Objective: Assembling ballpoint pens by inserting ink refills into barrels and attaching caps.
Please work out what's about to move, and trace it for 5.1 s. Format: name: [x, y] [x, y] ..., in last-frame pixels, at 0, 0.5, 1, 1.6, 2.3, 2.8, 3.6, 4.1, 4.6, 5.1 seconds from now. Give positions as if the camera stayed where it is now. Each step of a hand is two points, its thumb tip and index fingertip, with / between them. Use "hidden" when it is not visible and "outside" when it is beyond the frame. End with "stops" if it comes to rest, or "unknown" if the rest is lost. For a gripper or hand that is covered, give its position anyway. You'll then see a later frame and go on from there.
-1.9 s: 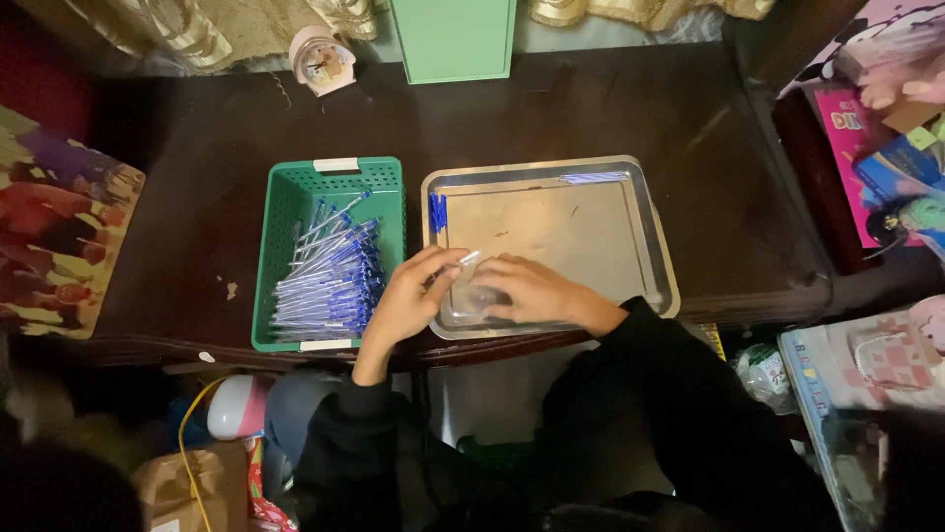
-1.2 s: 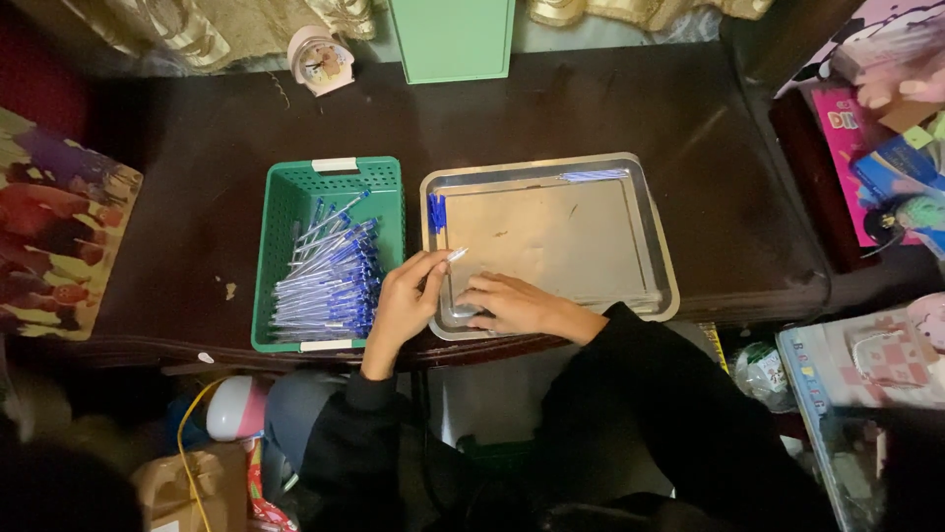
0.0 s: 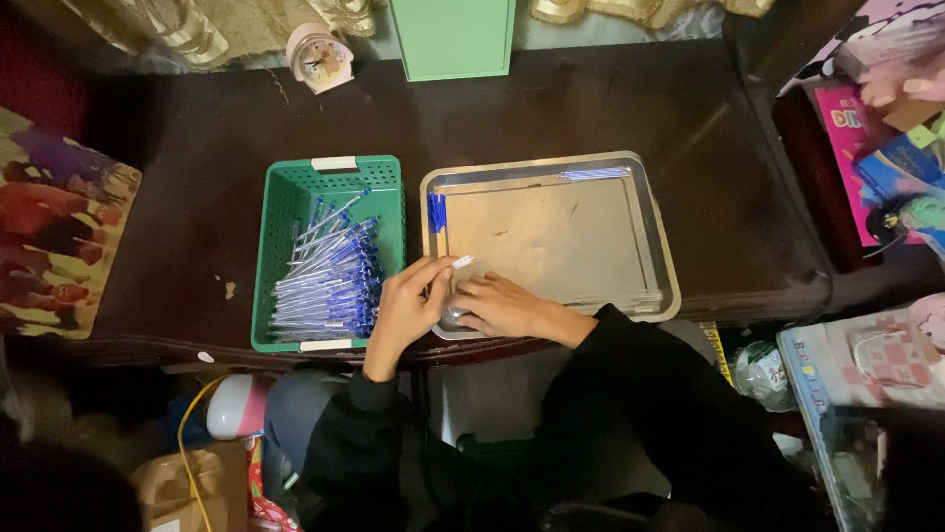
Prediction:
right hand: [458, 322]/[457, 309] [457, 324]/[458, 319] [461, 308]/[466, 309] [465, 279]/[455, 274] [482, 253]/[476, 244] [478, 263]/[473, 256] [479, 258]/[472, 249] [590, 181]/[587, 172] [601, 192]/[601, 179] [602, 187]/[601, 183]

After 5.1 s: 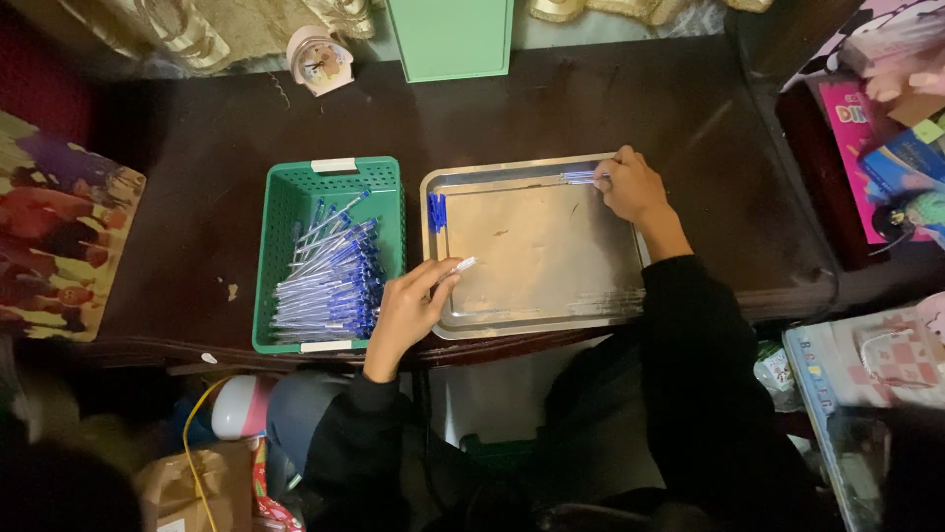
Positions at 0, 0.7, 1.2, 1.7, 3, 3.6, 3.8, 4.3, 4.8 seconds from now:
blue ink refill: hidden [585, 177] [558, 181] [520, 233] [502, 254] [474, 253] [450, 267] stops
right hand: [602, 186]/[601, 182] [612, 182]/[607, 175] [564, 182]/[562, 178] [526, 234]/[520, 232] [500, 269]/[493, 229] [499, 270]/[489, 243] [500, 266]/[491, 248] [472, 222]/[468, 213] [438, 195]/[448, 188]

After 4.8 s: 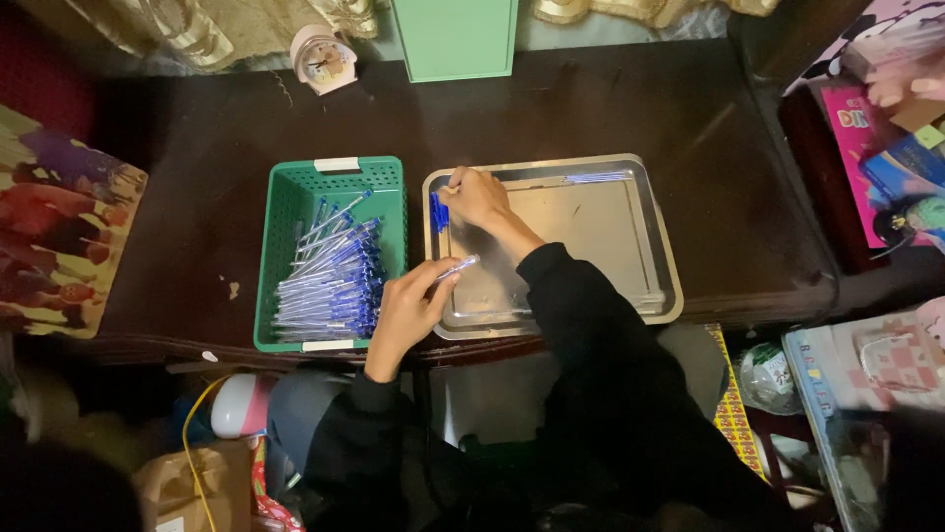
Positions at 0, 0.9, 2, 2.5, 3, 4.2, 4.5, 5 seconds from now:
clear pen barrel: [459, 266] [460, 267] [463, 269] [463, 268] [466, 269] [460, 269] [378, 262] [341, 272]
blue pen cap: hidden [460, 204] [498, 249] [492, 253] [478, 263] [474, 263] [393, 255] hidden
left hand: [458, 275]/[463, 263] [458, 275]/[463, 264] [462, 277]/[466, 267] [461, 276]/[465, 266] [462, 277]/[466, 268] [453, 276]/[456, 270] [370, 271]/[376, 262] [333, 289]/[339, 286]
right hand: [442, 195]/[451, 188] [449, 188]/[454, 179] [519, 235]/[519, 232] [511, 240]/[513, 236] [497, 257]/[501, 252] [494, 271]/[493, 258] [548, 225]/[547, 221] [573, 202]/[571, 209]

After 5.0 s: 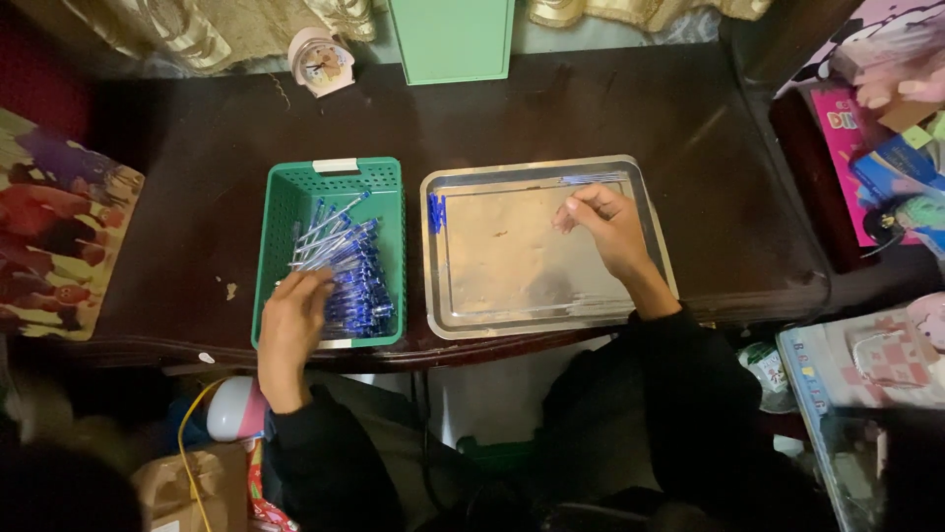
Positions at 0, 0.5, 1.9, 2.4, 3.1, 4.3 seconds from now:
clear pen barrel: hidden hidden hidden hidden [639, 296] [610, 290]
left hand: [328, 288]/[334, 284] [329, 290]/[340, 285] [627, 293]/[623, 276] [642, 302]/[632, 294] [643, 297]/[631, 294] [600, 297]/[605, 280]
right hand: [568, 200]/[566, 207] [574, 199]/[573, 204] [600, 183]/[599, 187] [595, 186]/[595, 188] [590, 188]/[589, 190] [599, 182]/[600, 184]

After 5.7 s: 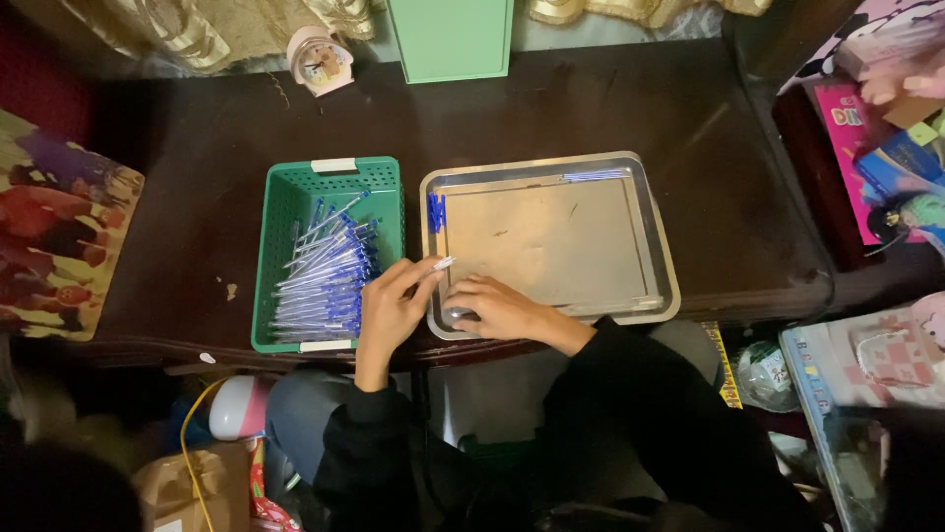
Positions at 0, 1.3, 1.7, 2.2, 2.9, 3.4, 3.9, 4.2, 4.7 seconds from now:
right hand: [456, 327]/[445, 309] [450, 327]/[449, 323] [453, 326]/[452, 322] [458, 313]/[461, 290] [457, 281]/[456, 267] [459, 281]/[456, 270] [458, 286]/[455, 277] [460, 281]/[462, 279] [479, 249]/[476, 245]

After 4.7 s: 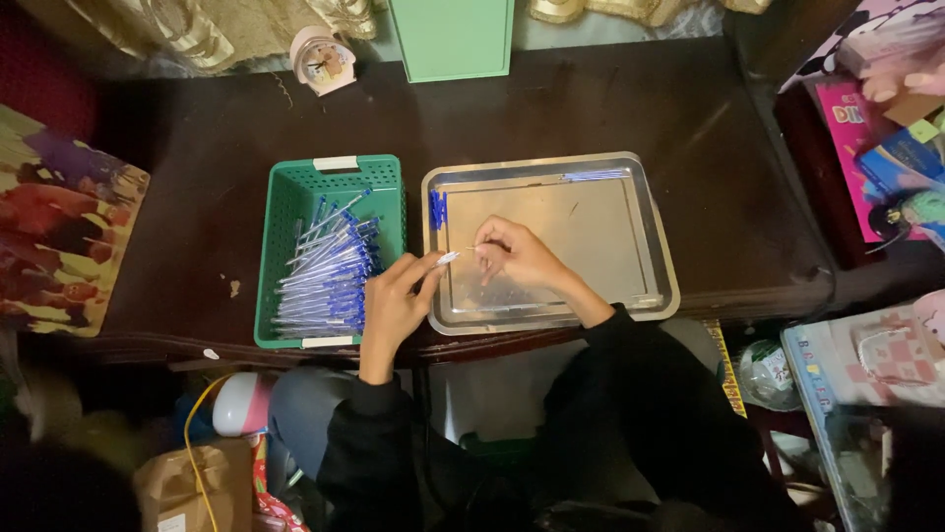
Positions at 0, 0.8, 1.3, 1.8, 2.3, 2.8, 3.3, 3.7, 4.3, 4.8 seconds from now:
blue ink refill: hidden hidden hidden hidden hidden hidden [591, 180] [574, 186] [530, 228] [512, 239]
right hand: [480, 246]/[476, 243] [477, 253]/[472, 249] [472, 248]/[464, 233] [520, 215]/[508, 201] [616, 181]/[610, 177] [614, 182]/[611, 182] [619, 191]/[617, 179] [589, 190]/[581, 185] [537, 232]/[529, 224] [524, 240]/[519, 233]

